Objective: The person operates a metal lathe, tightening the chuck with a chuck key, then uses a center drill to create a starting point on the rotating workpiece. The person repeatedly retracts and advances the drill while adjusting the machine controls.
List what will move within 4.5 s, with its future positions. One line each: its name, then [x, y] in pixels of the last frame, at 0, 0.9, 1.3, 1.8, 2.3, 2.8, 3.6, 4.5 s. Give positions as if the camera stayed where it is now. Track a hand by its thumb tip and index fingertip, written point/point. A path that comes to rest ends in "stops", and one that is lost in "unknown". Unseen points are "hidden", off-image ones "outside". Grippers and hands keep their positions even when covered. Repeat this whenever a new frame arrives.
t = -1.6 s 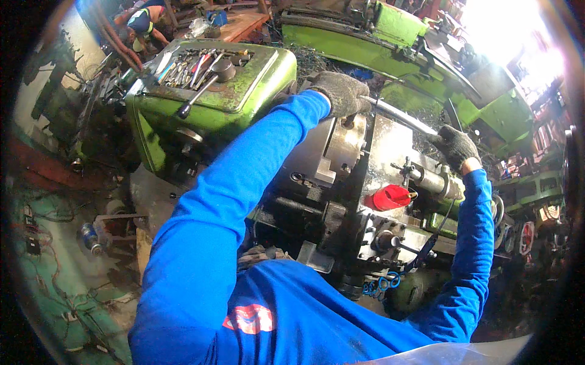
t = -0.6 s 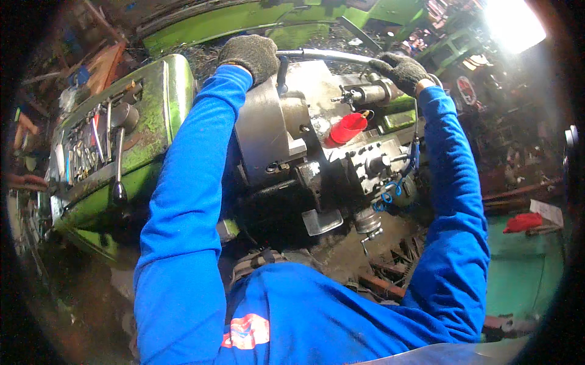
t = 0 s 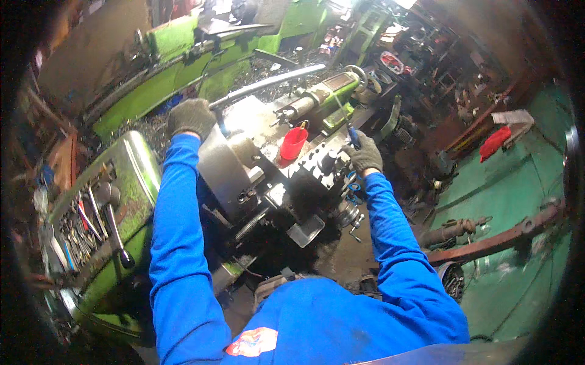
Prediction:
chuck key with long pipe handle: [261, 85] [249, 89] [229, 94] [238, 99] [260, 92] [255, 94] [265, 101] [267, 109]
blue air blow gun: [353, 135] [424, 110] [385, 78] [347, 71] [340, 85] stops
round steel lathe chuck: [230, 169] [230, 169] [230, 169] [230, 169] [224, 166] [238, 163] [227, 161] [219, 159]
left hand: [208, 109]/[202, 110] [200, 117]/[194, 117] [184, 126]/[181, 121] [188, 130]/[188, 121] [212, 118]/[203, 117] [215, 112]/[210, 112] [215, 108]/[208, 103] [217, 108]/[215, 103]
right hand: [346, 145]/[356, 134] [427, 113]/[428, 115] [390, 78]/[391, 74] [350, 71]/[353, 69] [352, 57]/[349, 48] [299, 91]/[313, 82] [319, 112]/[334, 108] [306, 133]/[336, 128]

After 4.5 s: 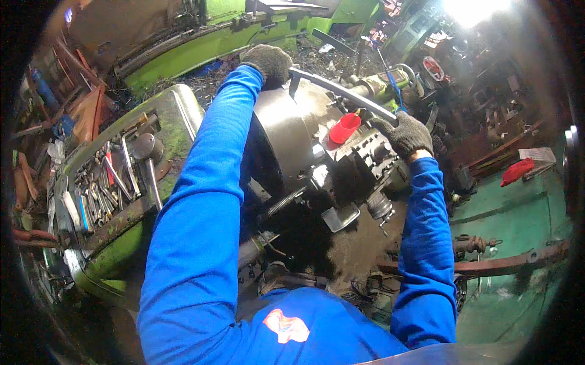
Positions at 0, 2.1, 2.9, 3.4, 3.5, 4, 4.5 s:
chuck key with long pipe handle: [338, 90] [340, 92] [343, 92] [348, 82] [361, 96] [352, 220] [207, 307]
left hand: [284, 77]/[281, 72] [285, 80]/[285, 75] [289, 72]/[287, 71] [288, 73]/[290, 59] [302, 92]/[305, 71] [309, 269]/[301, 261] [270, 305]/[263, 304]
right hand: [376, 123]/[398, 125] [390, 121]/[399, 124] [381, 119]/[402, 129] [398, 120]/[412, 119] [411, 131]/[424, 126] [387, 196]/[391, 174] [382, 190]/[383, 176]

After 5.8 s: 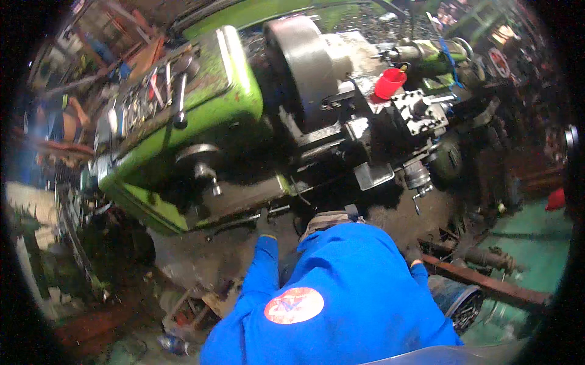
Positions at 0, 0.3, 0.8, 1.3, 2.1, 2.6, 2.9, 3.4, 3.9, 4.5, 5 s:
steel gear lever with black knob: [182, 99] [182, 99] [182, 99] [182, 99] [197, 87] [207, 82] [214, 79] stops
thin spindle start lever: [302, 198] [302, 198] [302, 198] [302, 198] [302, 198] [302, 198] [294, 203] [286, 196] [303, 192] stops
left hand: [262, 207]/[263, 209] [265, 206]/[266, 207] [292, 213]/[279, 204] [236, 172]/[219, 171] [215, 78]/[191, 82] [290, 179]/[274, 182] [310, 212]/[306, 208] [302, 202]/[296, 201] [294, 130]/[290, 131] [241, 85]/[235, 71] [240, 80]/[236, 68]
right hand: [397, 249]/[400, 246] [398, 232]/[402, 232] [401, 250]/[403, 244] [441, 180]/[443, 182] [431, 75]/[433, 81] [427, 77]/[431, 82] [436, 80]/[441, 88] [435, 82]/[439, 89] [445, 73]/[439, 75] [391, 81]/[391, 74] [400, 81]/[401, 81]

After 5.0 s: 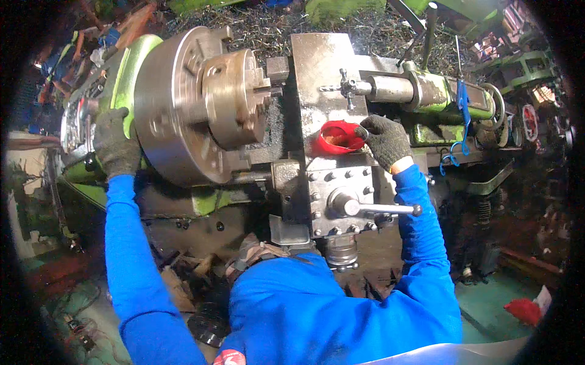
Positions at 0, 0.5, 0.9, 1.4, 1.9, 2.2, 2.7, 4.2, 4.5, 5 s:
red-handled brush: [358, 132] [357, 130] [371, 124] [381, 121] [378, 129] [398, 105] [307, 80] [334, 65] [334, 75] [331, 82]
left hand: [129, 122]/[123, 110] [126, 123]/[121, 112] [121, 126]/[121, 110] [117, 128]/[121, 110] [124, 123]/[121, 111] [127, 122]/[122, 111] [127, 123]/[122, 112] [119, 129]/[120, 110] [126, 120]/[120, 110] [114, 132]/[118, 109]
right hand: [358, 130]/[365, 127] [360, 133]/[362, 125] [396, 126]/[399, 125] [407, 131]/[410, 130] [403, 143]/[401, 138] [426, 121]/[417, 112] [329, 76]/[326, 76] [365, 59]/[369, 55] [363, 69]/[367, 63] [351, 72]/[355, 66]

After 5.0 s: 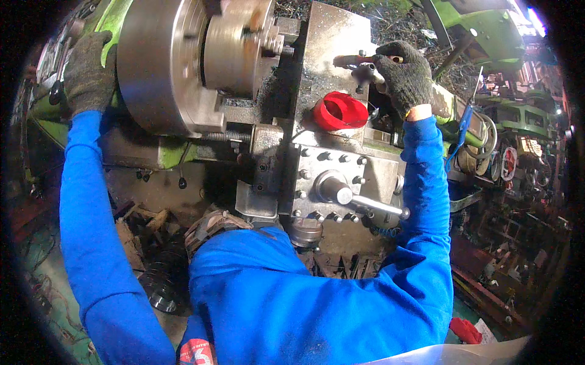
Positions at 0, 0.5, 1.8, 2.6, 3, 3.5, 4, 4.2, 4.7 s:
red-handled brush: [361, 60] [368, 63] [379, 61] [361, 109] [359, 108] [403, 108] [363, 60] [367, 63] [407, 94]
left hand: [92, 59]/[105, 33] [110, 45]/[106, 33] [94, 57]/[105, 33] [101, 52]/[105, 35] [104, 51]/[106, 36] [112, 48]/[106, 39] stops
right hand: [376, 58]/[381, 53] [380, 62]/[387, 57] [391, 59]/[393, 55] [361, 111]/[364, 104] [357, 107]/[361, 101] [425, 111]/[429, 105] [381, 50]/[381, 54] [389, 52]/[390, 55] [428, 89]/[428, 91]

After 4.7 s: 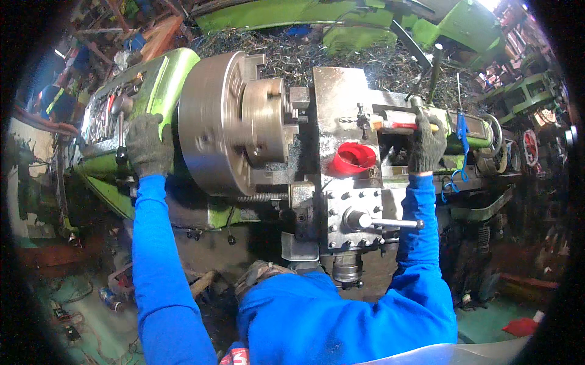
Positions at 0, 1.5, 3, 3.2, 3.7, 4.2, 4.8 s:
steel tailstock handwheel: [492, 134] [492, 134] [482, 127] [484, 125] [485, 124] [482, 127] [498, 171]
left hand: [164, 126]/[157, 118] [310, 252]/[303, 243] [352, 228]/[350, 207] [354, 228]/[352, 204] [354, 225]/[353, 204] [350, 224]/[350, 202] [296, 261]/[283, 247]
right hand: [416, 115]/[418, 116] [475, 196]/[474, 202] [489, 125]/[481, 133] [489, 123]/[480, 126] [491, 125]/[481, 126] [481, 136]/[483, 132] [403, 171]/[406, 167]

